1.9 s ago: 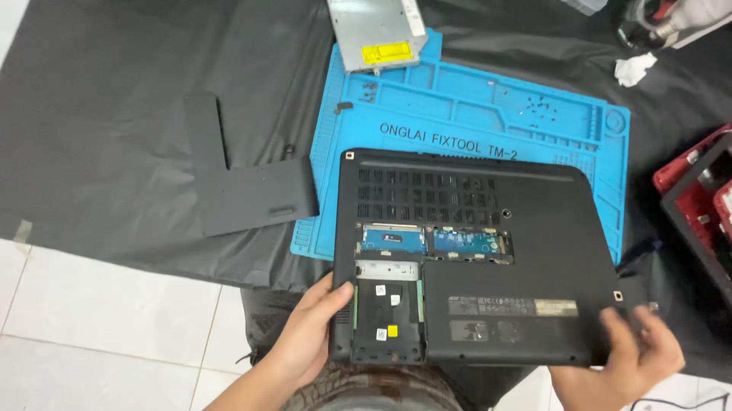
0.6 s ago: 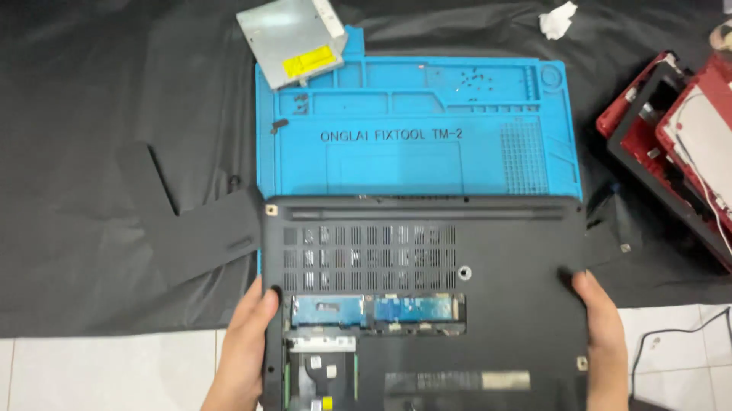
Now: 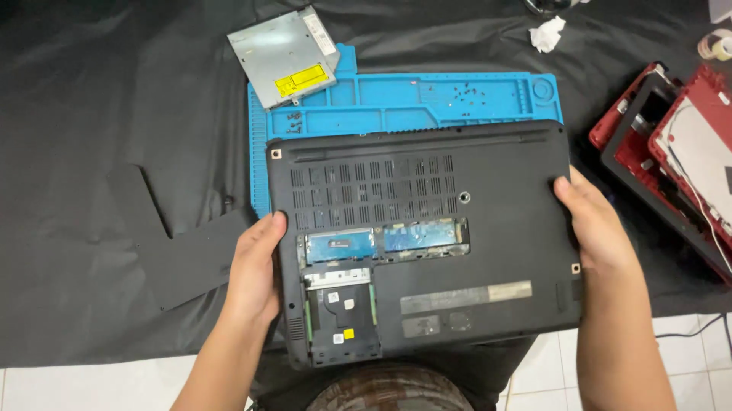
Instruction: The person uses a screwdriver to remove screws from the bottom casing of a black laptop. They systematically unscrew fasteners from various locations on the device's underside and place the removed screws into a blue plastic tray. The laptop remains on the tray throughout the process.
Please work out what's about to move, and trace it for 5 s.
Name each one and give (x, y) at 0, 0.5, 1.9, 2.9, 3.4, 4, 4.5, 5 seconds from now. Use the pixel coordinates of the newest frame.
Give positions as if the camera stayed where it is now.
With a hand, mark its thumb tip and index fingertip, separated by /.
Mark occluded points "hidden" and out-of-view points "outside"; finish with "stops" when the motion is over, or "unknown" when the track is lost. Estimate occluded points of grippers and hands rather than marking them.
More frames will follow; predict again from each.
black laptop: (426, 242) (431, 231) (428, 221) stops
black L-shaped cover panel: (177, 251) (177, 251) (177, 251) (189, 278) (193, 266) (385, 276) (374, 266) (368, 258)
black screwdriver with blue cap: (599, 218) (599, 218) (599, 218) (614, 248) (625, 260) (640, 276) (501, 253) (503, 238)
left hand: (279, 214)/(307, 212) (291, 185)/(316, 196) (295, 163)/(269, 130) (215, 312)/(170, 265) (209, 315)/(201, 255) (377, 373)/(419, 337) (334, 345)/(352, 309) (343, 345)/(340, 317)
right hand: (555, 180)/(539, 155) (547, 167)/(531, 152) (540, 147)/(543, 144) (589, 234)/(620, 228) unknown

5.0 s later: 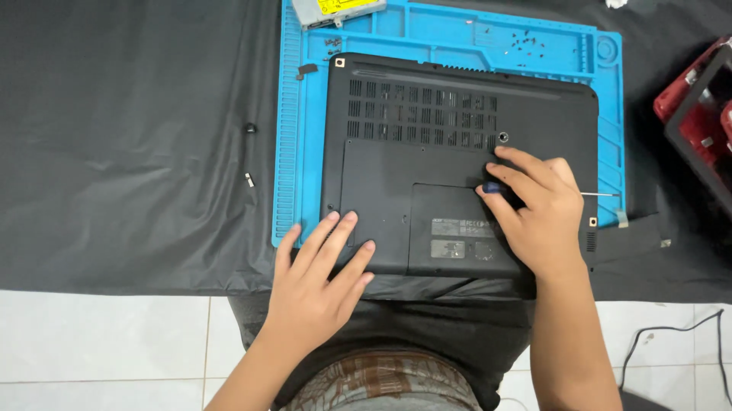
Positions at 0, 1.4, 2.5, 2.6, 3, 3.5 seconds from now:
black L-shaped cover panel: (397, 192) (402, 187) (379, 179) (380, 178) (394, 177) (421, 174)
black screwdriver with blue cap: (543, 191) (476, 217) (432, 183) (431, 187) (497, 210) (550, 207)
left hand: (366, 273)/(367, 243) (416, 279)/(395, 213) (365, 225)/(335, 153) (362, 222)/(345, 150) (365, 218)/(350, 149) (411, 221)/(413, 167)
right hand: (483, 189)/(490, 168) (428, 229)/(412, 214) (385, 192)/(369, 155) (387, 194)/(366, 156) (451, 207)/(436, 175) (498, 198)/(484, 176)

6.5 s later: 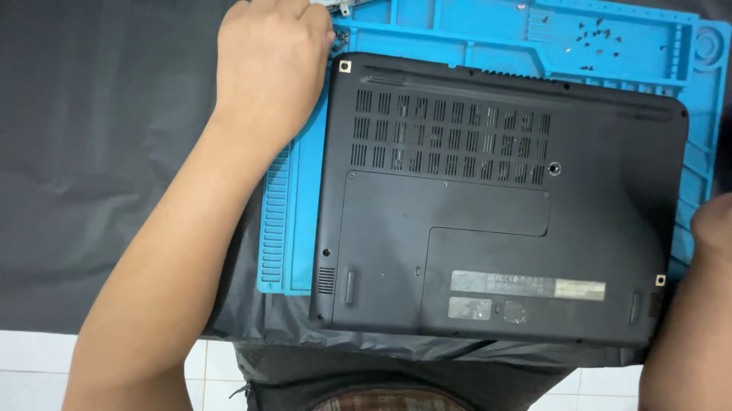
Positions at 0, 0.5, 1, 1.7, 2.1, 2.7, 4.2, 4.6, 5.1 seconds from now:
black screwdriver with blue cap: hidden hidden hidden (630, 322) (643, 320) (635, 318) (611, 328) (605, 326) (591, 377)
small black screw: hidden (343, 60) (392, 141) (465, 270) (459, 259) (457, 256) (453, 256) (438, 266) (444, 285)
left hand: (323, 37)/(313, 39) (303, 20)/(308, 38) (371, 133)/(344, 128) (445, 269)/(416, 255) (441, 262)/(408, 250) (438, 255)/(405, 243) (440, 259)/(409, 249) (427, 251)/(398, 242) (428, 324)/(432, 280)

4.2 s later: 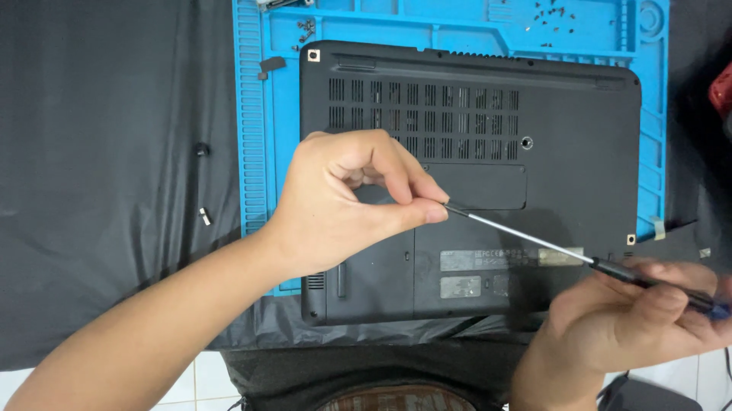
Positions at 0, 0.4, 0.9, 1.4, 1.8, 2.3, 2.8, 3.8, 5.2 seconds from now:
black screwdriver with blue cap: (595, 263) (591, 261) (586, 307) (462, 387) (395, 392) outside outside outside outside
small black screw: (446, 205) (431, 219) (435, 243) (296, 331) (259, 355) outside outside outside outside
left hand: (433, 211)/(401, 203) (418, 205)/(387, 199) (429, 276)/(428, 231) (419, 208)/(397, 195) (420, 208)/(403, 192) (420, 215)/(408, 196) (424, 212)/(411, 196) stops
right hand: (665, 299)/(694, 289) (685, 306)/(718, 282) (681, 389)/(651, 349) outside outside outside outside outside outside

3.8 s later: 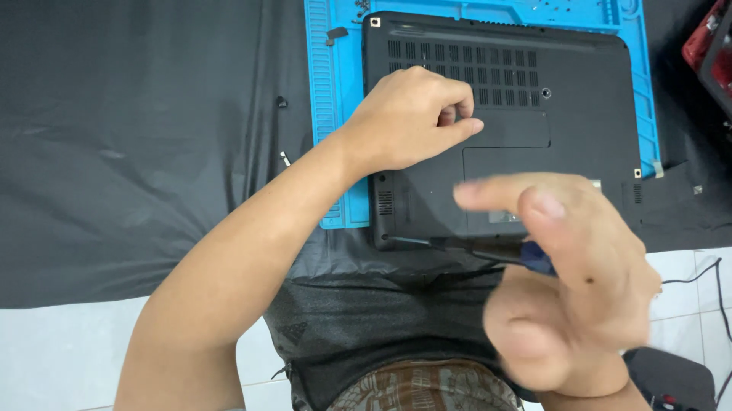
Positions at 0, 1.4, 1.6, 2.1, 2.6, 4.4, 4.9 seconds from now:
black screwdriver with blue cap: (469, 245) (467, 252) (457, 247) (446, 248) (411, 235) hidden hidden
left hand: (477, 127)/(463, 121) (476, 130)/(462, 122) (477, 128)/(461, 122) (475, 128)/(460, 122) (474, 130)/(459, 123) (367, 25)/(368, 12) (365, 39)/(375, 15)
right hand: (472, 240)/(534, 182) (438, 260)/(504, 195) (453, 232)/(498, 186) (437, 253)/(472, 188) (423, 215)/(451, 180) unknown

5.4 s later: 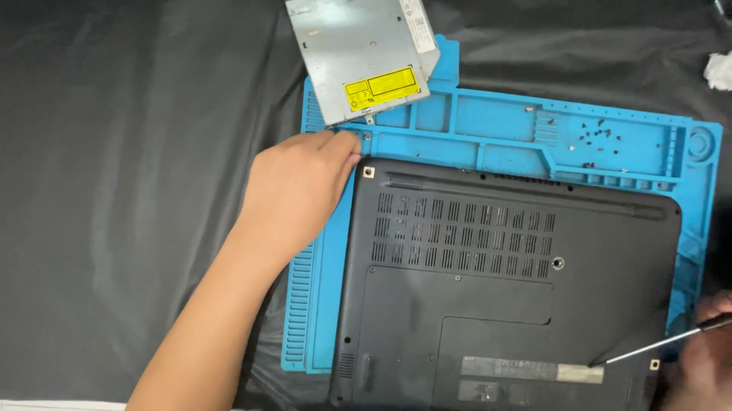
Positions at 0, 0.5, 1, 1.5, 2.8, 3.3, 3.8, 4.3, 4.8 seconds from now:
black screwdriver with blue cap: (700, 329) (702, 321) (709, 328) (716, 336) outside (594, 405) (599, 389) (591, 383) (608, 394)
left hand: (357, 156)/(347, 156) (320, 128)/(326, 134) (354, 189)/(352, 155) (342, 269)/(356, 172) (427, 334)/(461, 297) (426, 338)/(468, 279) (422, 331)/(465, 279) (422, 332)/(468, 283) (425, 318)/(468, 273)

